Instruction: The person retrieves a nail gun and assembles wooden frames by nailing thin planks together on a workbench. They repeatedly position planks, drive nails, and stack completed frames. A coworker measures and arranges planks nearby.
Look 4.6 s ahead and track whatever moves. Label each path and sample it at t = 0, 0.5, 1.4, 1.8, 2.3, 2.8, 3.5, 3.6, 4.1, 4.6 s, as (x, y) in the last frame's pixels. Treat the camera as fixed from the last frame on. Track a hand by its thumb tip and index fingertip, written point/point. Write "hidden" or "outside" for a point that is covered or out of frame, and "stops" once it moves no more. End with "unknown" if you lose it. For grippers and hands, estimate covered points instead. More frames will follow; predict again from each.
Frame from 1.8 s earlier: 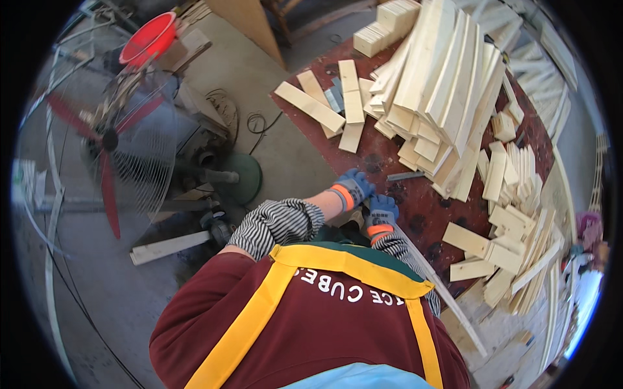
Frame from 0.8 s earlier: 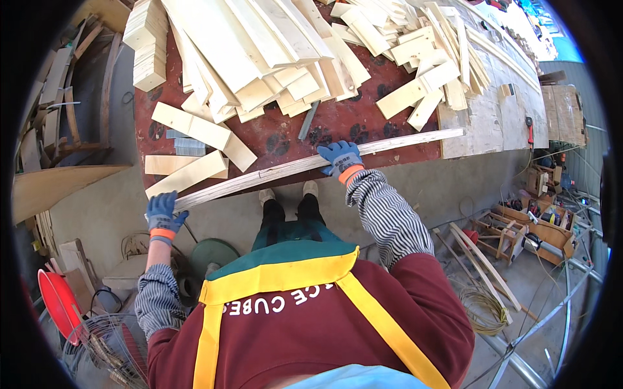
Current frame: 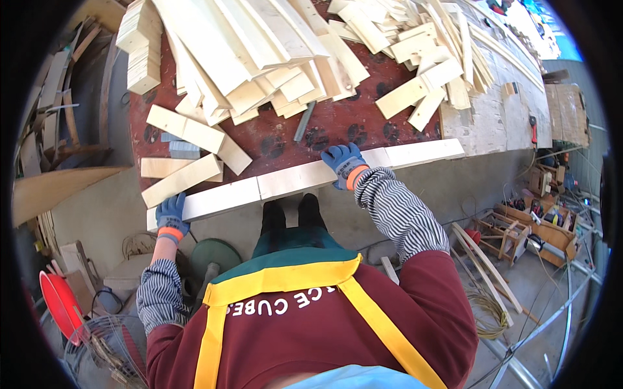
long laminated wooden plank: (297, 179) (271, 186) (280, 174) (276, 171) (285, 172) (291, 166) (295, 164) (295, 166) (303, 158) (312, 152)
metal-handled hammer: (306, 119) (306, 119) (306, 119) (322, 108) (363, 106) (380, 103) (415, 199) (395, 198) (334, 187) (368, 177)
left hand: (187, 222)/(181, 194) (181, 215)/(171, 193) (206, 206)/(194, 182) (247, 188)/(238, 173) (242, 193)/(235, 178) (239, 191)/(232, 176) (253, 184)/(245, 166) (260, 183)/(255, 165) (260, 179)/(253, 165) (256, 178)/(249, 163)
right hand: (337, 183)/(325, 153) (333, 189)/(325, 153) (306, 154)/(314, 137) (309, 119)/(321, 107) (359, 124)/(366, 122) (390, 117)/(395, 113) (393, 205)/(387, 202) (378, 201)/(369, 204) (331, 198)/(327, 204) (360, 188)/(353, 195)

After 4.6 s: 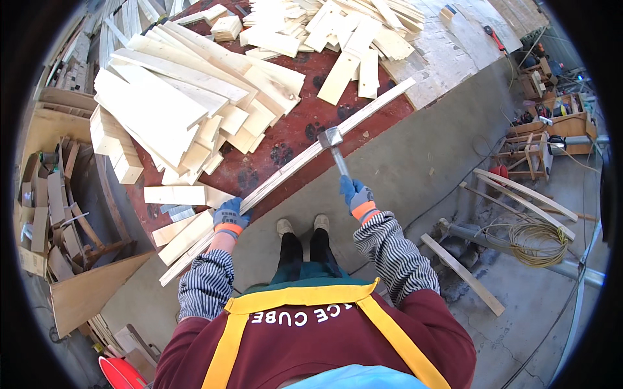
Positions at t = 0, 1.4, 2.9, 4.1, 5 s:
long laminated wooden plank: (290, 168) (273, 186) (230, 223) (232, 221) (239, 215)
metal-handled hammer: (341, 164) (348, 159) (204, 267) (193, 250) (200, 258)
left hand: (252, 212)/(241, 202) (252, 213)/(242, 206) (191, 259)/(189, 254) (189, 264)/(182, 255) (187, 261)/(184, 258)
right hand: (343, 178)/(344, 189) (354, 173)/(354, 184) (219, 274)/(233, 267) (208, 250)/(219, 244) (216, 262)/(227, 255)

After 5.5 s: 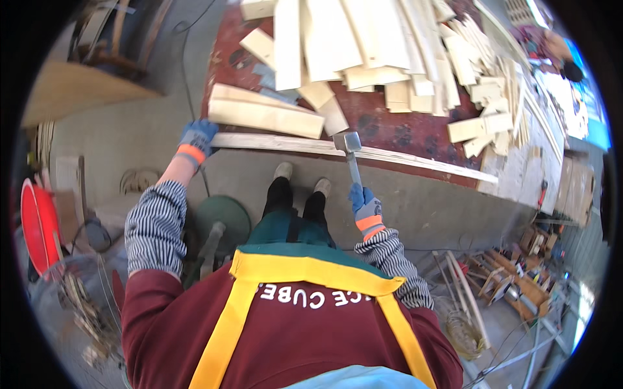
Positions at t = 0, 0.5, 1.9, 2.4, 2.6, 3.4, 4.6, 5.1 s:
long laminated wooden plank: (346, 151) (363, 148) (390, 169) (508, 322) (500, 330) (498, 325) (511, 357) (477, 235)
metal-handled hammer: (353, 168) (394, 176) (442, 175) (385, 247) (367, 265) (350, 263) (345, 259) (351, 250)
left hand: (215, 149)/(214, 131) (209, 152)/(205, 132) (252, 191)/(264, 203) (491, 322)/(474, 338) (481, 331)/(469, 345) (477, 341)/(461, 331) (492, 356)/(544, 348) (392, 235)/(438, 205)
right hand: (354, 186)/(354, 191) (391, 188)/(376, 195) (452, 160)/(439, 167) (398, 236)/(391, 237) (376, 253)/(369, 253) (344, 269)/(337, 268) (343, 262)/(336, 261) (347, 252)/(341, 252)

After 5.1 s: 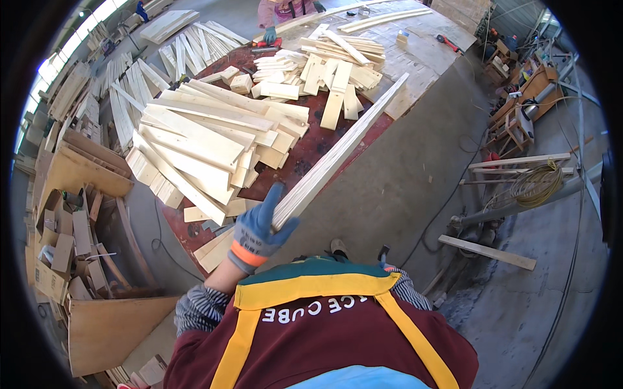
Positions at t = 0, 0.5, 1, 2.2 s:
long laminated wooden plank: (336, 156) (308, 189) (303, 190) (308, 186)
metal-handled hammer: (383, 259) (377, 238) (364, 170) (384, 122)
left hand: (293, 221)/(275, 185) (221, 284)/(216, 273) (243, 264)/(228, 247) (307, 199)/(294, 196)
right hand: (381, 263)/(379, 268) (372, 246)/(371, 252) (359, 184)/(360, 190) (378, 139)/(373, 151)

